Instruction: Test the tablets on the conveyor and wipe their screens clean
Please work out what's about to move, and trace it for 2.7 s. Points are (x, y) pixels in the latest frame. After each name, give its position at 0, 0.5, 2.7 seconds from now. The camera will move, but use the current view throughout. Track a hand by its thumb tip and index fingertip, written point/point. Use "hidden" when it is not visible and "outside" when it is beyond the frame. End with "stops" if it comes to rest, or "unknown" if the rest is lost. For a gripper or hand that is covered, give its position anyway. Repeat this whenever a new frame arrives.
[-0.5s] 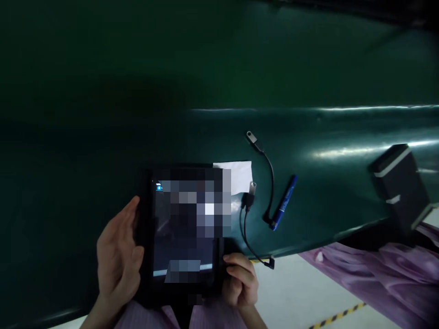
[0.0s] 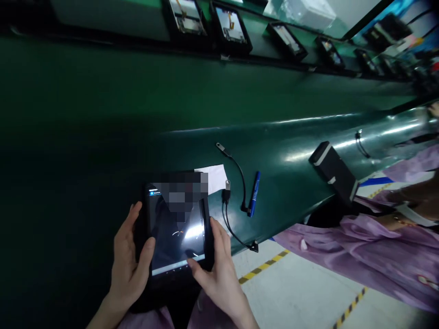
black tablet with white paper tag: (177, 230) (175, 233) (79, 74)
left hand: (152, 235)/(138, 210) (154, 243)/(136, 217) (76, 119)/(62, 108)
right hand: (195, 255)/(212, 219) (187, 256)/(211, 221) (191, 146)/(191, 149)

